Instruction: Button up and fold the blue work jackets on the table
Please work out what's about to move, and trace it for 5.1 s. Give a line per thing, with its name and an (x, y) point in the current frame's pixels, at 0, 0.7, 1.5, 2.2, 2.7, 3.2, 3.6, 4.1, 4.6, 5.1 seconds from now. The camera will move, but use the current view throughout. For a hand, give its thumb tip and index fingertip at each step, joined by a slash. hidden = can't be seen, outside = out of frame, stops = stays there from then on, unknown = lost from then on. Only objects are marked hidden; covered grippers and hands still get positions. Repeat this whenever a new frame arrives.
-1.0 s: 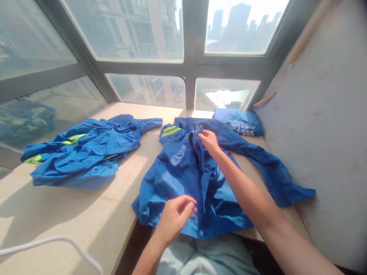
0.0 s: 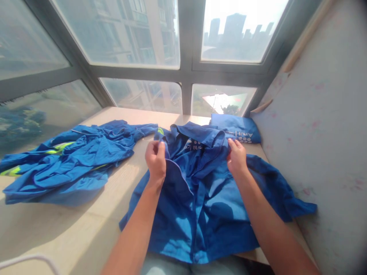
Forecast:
blue work jacket with yellow reflective stripes: (196, 187) (197, 189) (196, 191) stops
left hand: (172, 150)/(173, 150) (189, 148)/(192, 148) (169, 135)/(167, 135) (179, 156)/(176, 153) (184, 148)/(184, 148) (185, 147)/(183, 147) (185, 148)/(185, 148) (186, 145)/(184, 145) (186, 146)/(185, 146) (187, 149)/(186, 146)
right hand: (227, 139)/(227, 141) (224, 142)/(222, 142) (206, 145)/(207, 147) (191, 146)/(190, 149) (191, 152)/(189, 149) (191, 154)/(186, 154) (194, 149)/(191, 147) (186, 153)/(183, 153) (188, 151)/(185, 150) (188, 155)/(183, 151)

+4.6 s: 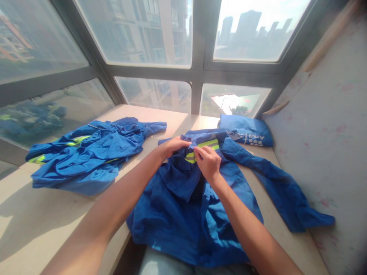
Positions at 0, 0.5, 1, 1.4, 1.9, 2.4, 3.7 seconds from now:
blue work jacket with yellow reflective stripes: (201, 193) (201, 192) (198, 192) (198, 190) (201, 185) (199, 184) (197, 182)
left hand: (195, 145)/(193, 145) (196, 148)/(195, 145) (195, 152)/(194, 150) (189, 151)/(188, 148) (182, 145)/(181, 139) (192, 174)/(192, 161) (132, 234)/(129, 217)
right hand: (196, 150)/(193, 149) (196, 154)/(191, 150) (199, 157)/(192, 153) (204, 164)/(197, 159) (238, 183)/(233, 180) (208, 179)/(206, 176) (261, 239)/(259, 214)

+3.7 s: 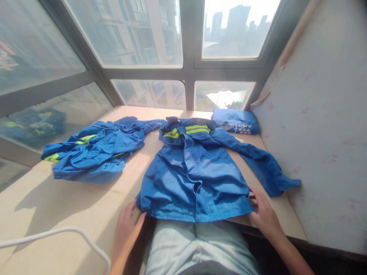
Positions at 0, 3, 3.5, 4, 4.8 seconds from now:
blue work jacket with yellow reflective stripes: (194, 167) hidden (176, 64) (189, 153) (190, 164)

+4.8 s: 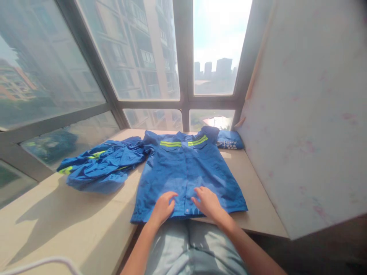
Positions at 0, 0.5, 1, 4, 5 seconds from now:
left hand: (172, 200)/(178, 196) (177, 201)/(183, 196) (183, 201)/(187, 203) (192, 198)/(192, 184) (191, 202)/(192, 188)
right hand: (194, 197)/(195, 194) (193, 182)/(191, 176) (190, 184)/(187, 176) (181, 149)/(179, 147) unknown

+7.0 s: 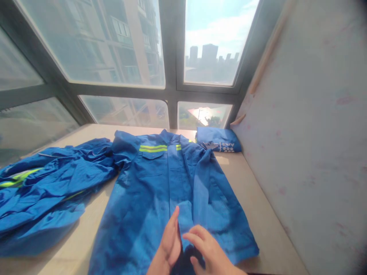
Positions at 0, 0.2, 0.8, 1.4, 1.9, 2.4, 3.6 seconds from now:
left hand: (181, 208)/(184, 208) (186, 208)/(184, 203) (241, 266)/(245, 251) (215, 236)/(206, 213) (222, 270)/(230, 258) (224, 274)/(232, 265) (188, 138)/(182, 134)
right hand: (197, 252)/(183, 234) (205, 229)/(200, 217) (237, 204)/(233, 200) (234, 213)/(231, 200) (243, 266)/(233, 255) (246, 254)/(240, 257) (215, 154)/(213, 150)

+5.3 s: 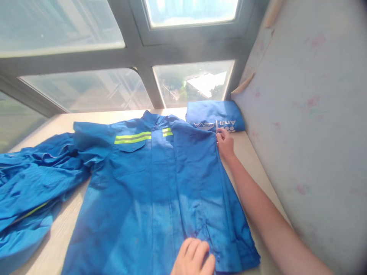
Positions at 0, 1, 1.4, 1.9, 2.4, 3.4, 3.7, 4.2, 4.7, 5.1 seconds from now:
blue work jacket with yellow reflective stripes: (158, 189) (150, 194) (154, 199) (154, 199) (154, 199) (164, 186) (159, 188) (171, 188) (171, 184) (172, 184)
right hand: (218, 134)/(217, 130) (229, 149)/(226, 144) (229, 150)/(227, 146) (226, 151)/(224, 148) (195, 171)/(190, 165) (203, 176)/(199, 169) stops

